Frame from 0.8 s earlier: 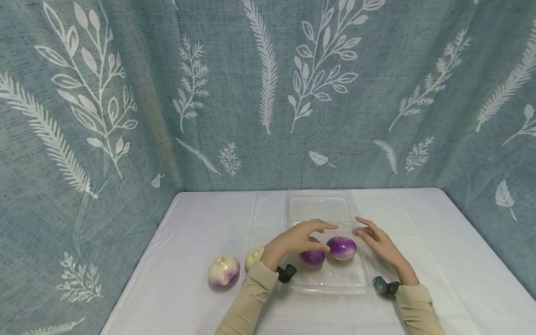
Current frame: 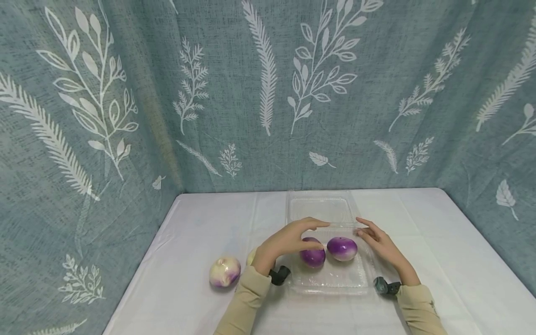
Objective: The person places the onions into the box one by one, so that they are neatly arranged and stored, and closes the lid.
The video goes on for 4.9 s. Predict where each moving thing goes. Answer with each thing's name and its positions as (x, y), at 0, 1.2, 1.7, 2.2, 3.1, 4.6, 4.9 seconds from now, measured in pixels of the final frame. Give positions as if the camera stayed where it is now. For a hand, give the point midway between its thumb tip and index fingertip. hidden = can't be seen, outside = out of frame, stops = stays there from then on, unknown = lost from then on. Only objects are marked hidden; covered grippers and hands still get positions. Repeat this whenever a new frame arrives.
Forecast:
left hand: (314, 234) (298, 239) (291, 242) (283, 243) (262, 245) (233, 257) (231, 259)

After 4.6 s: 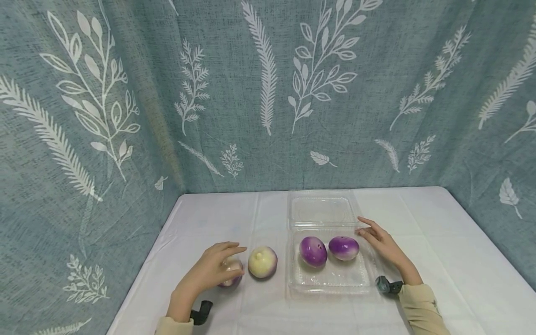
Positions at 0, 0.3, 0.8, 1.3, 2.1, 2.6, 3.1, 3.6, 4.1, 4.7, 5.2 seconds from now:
cream and purple onion: (229, 273) (229, 273) (230, 273) (229, 273) (231, 264) (235, 260) (239, 254) (249, 250) (254, 246) (262, 242) (275, 243)
left hand: (235, 257) (233, 259) (229, 266) (226, 267) (228, 260) (232, 257) (235, 251) (245, 247) (250, 244) (259, 242) (271, 242)

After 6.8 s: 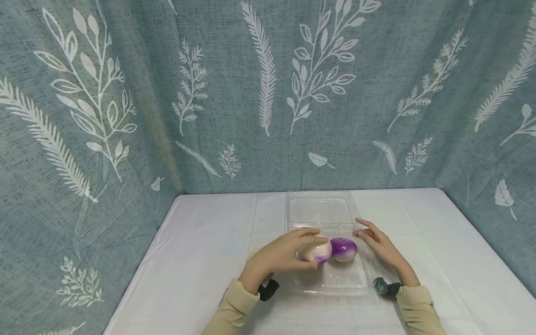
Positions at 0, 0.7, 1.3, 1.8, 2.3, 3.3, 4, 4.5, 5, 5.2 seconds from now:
cream and purple onion: (316, 251) (326, 254) (334, 256) (340, 258) (347, 263) (356, 270) stops
left hand: (310, 251) (319, 253) (329, 255) (334, 257) (340, 260) (348, 266) (348, 268) (346, 267) (343, 268) (342, 267)

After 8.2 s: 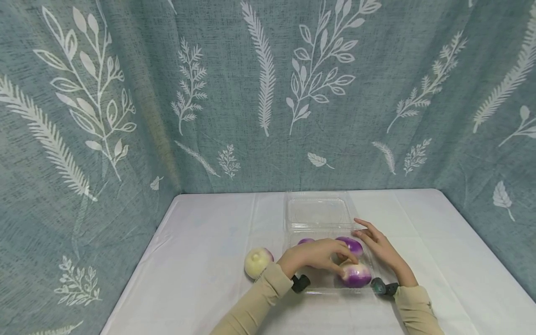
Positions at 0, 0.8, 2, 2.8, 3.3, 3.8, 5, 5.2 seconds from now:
left hand: (338, 266) (337, 265) (321, 257) (304, 257) (292, 255) (281, 254) (262, 256) (260, 257)

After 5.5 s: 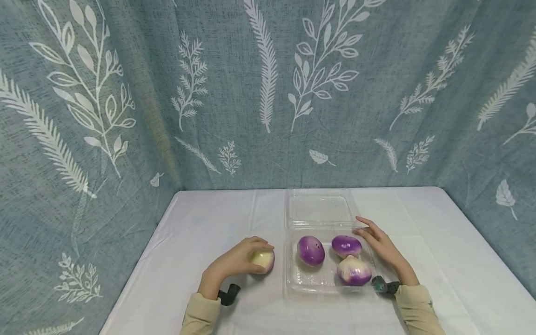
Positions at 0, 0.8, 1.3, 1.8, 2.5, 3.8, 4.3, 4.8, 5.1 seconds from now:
pale yellow onion with purple base: (261, 261) (261, 259) (264, 253) (267, 249) (271, 247) (286, 248) (293, 251) (299, 253) (304, 255)
left hand: (259, 257) (257, 256) (260, 252) (262, 249) (266, 246) (282, 248) (290, 250) (297, 253) (301, 255)

